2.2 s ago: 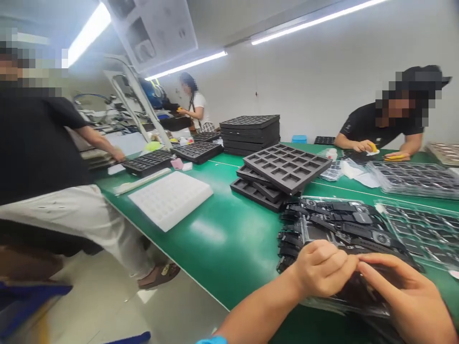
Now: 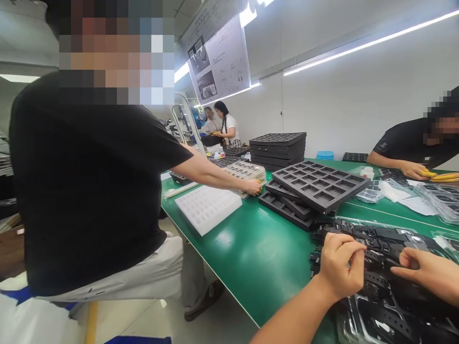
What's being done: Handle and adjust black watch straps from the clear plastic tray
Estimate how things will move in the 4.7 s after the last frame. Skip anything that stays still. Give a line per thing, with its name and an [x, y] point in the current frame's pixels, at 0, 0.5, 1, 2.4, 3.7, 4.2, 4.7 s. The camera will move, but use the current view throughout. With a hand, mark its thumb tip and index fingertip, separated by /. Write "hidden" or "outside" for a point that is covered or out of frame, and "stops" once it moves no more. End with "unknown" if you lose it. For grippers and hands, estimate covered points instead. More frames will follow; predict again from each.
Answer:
black watch with strap: [387, 266] [398, 250] [410, 277] [420, 280] [413, 284] [420, 301] [430, 297]
left hand: [359, 252]/[366, 249] [396, 252]/[396, 237] [390, 272]/[402, 259] [403, 257]/[408, 254] [425, 283]/[427, 289] [421, 284]/[428, 307] [430, 294]/[440, 315]
right hand: [385, 265]/[405, 270] [411, 248]/[411, 248] unknown

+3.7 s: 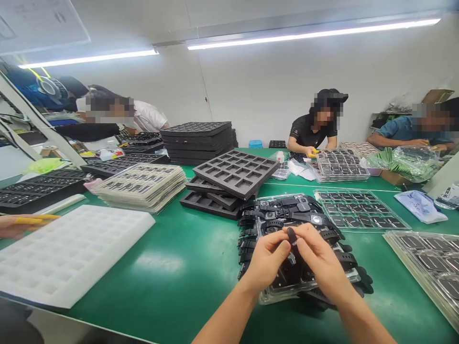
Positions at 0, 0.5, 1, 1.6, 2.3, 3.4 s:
black watch with strap: [293, 247] [296, 259] [300, 253] [304, 240] [290, 243] [306, 243]
left hand: [296, 245]/[302, 244] [295, 246]/[302, 258] [300, 250]/[308, 260] [294, 253]/[303, 245] [284, 239]/[291, 240] [295, 251]/[293, 237]
right hand: [296, 239]/[285, 237] [297, 215]/[298, 228] [307, 208]/[304, 215] [305, 234]/[301, 239] [292, 253]/[287, 235] [303, 242]/[321, 211]

